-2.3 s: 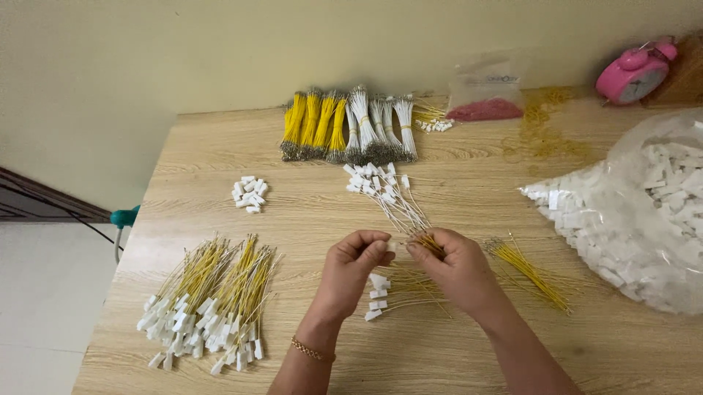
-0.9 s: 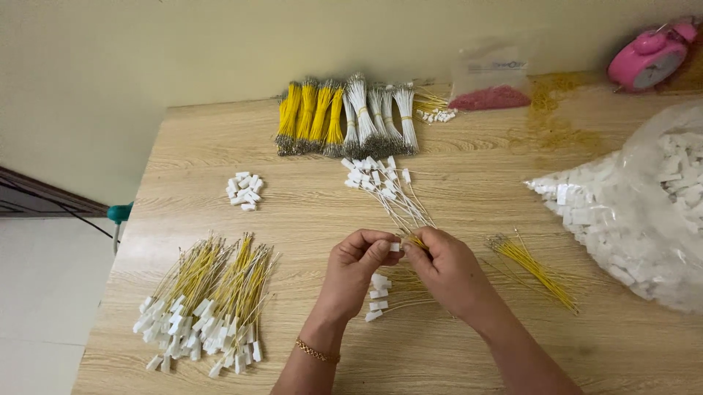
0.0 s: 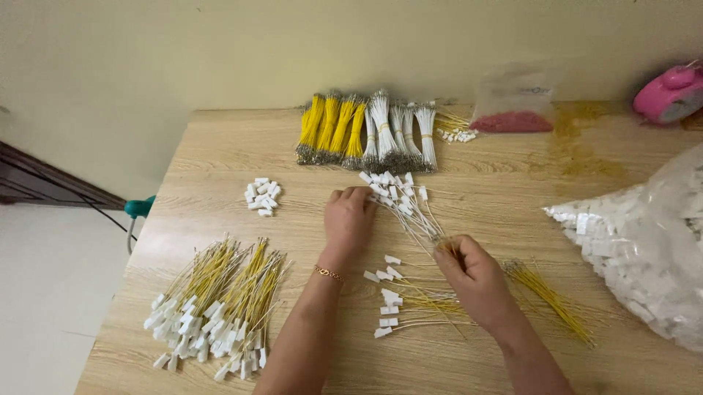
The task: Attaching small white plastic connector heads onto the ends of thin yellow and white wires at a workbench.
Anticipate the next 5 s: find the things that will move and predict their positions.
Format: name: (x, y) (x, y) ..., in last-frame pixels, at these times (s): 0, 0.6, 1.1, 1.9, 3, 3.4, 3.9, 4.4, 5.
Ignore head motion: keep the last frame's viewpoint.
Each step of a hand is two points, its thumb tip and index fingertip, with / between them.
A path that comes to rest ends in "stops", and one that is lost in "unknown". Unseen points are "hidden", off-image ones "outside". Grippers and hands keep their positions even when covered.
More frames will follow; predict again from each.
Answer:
small bunch of yellow wires: (451, 251) (446, 270) (441, 278) (438, 278) (426, 271) (440, 266) (446, 265) (455, 250) (454, 274)
white wire with connector head: (373, 200) (392, 257) (400, 271) (404, 279) (405, 276) (404, 263) (404, 263) (404, 263) hidden
white wire with connector head: hidden hidden hidden hidden hidden hidden (390, 190) (405, 216) (409, 264)
left hand: (374, 203)/(369, 193) (387, 265)/(388, 259) (392, 272)/(394, 260) (402, 282)/(404, 270) (407, 279)/(408, 270) (388, 202)/(383, 188) (390, 191)/(391, 183) (399, 218)/(398, 212) (398, 267)/(406, 258)
right hand: (440, 253)/(439, 254) (427, 272)/(422, 266) (426, 280)/(429, 273) (423, 286)/(431, 283) (417, 277)/(431, 283) (429, 269)/(421, 267) (432, 263)/(428, 270) (440, 258)/(434, 254) (434, 277)/(436, 267)

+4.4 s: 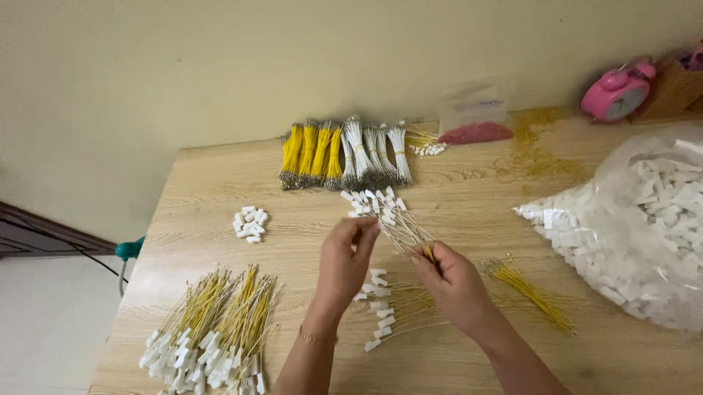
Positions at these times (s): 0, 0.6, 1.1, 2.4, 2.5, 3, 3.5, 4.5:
small bunch of yellow wires: (428, 253) (427, 275) (419, 273) (432, 250) (433, 252) (437, 250) (430, 274) (416, 275)
white wire with connector head: (381, 227) (388, 271) (393, 277) (383, 267) (383, 267) (383, 267) hidden hidden
white wire with connector head: hidden hidden hidden (360, 201) (362, 200) (376, 220) (391, 269) (392, 275)
left hand: (375, 229)/(374, 223) (378, 274)/(384, 266) (381, 276)/(388, 272) (361, 205)/(358, 196) (363, 204)/(361, 197) (367, 220)/(363, 215) (380, 273)/(387, 265) (381, 271)/(389, 270)
right hand: (415, 263)/(410, 260) (409, 279)/(411, 270) (404, 284)/(404, 280) (421, 251)/(421, 246) (421, 252)/(421, 251) (419, 256)/(415, 254) (411, 277)/(413, 266) (402, 279)/(407, 278)

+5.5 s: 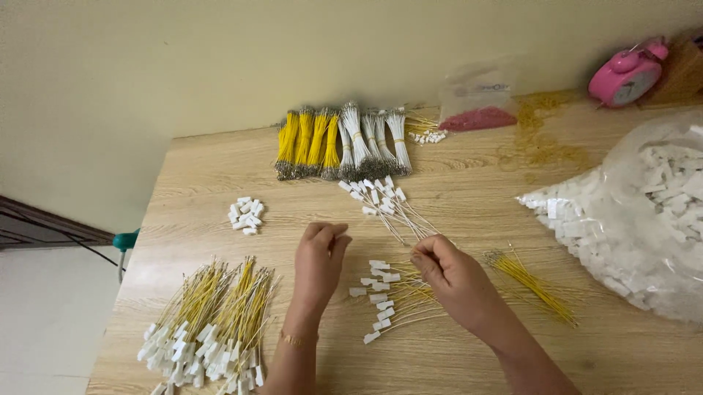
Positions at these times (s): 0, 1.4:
left hand: (347, 237)/(345, 228) (380, 268)/(380, 249)

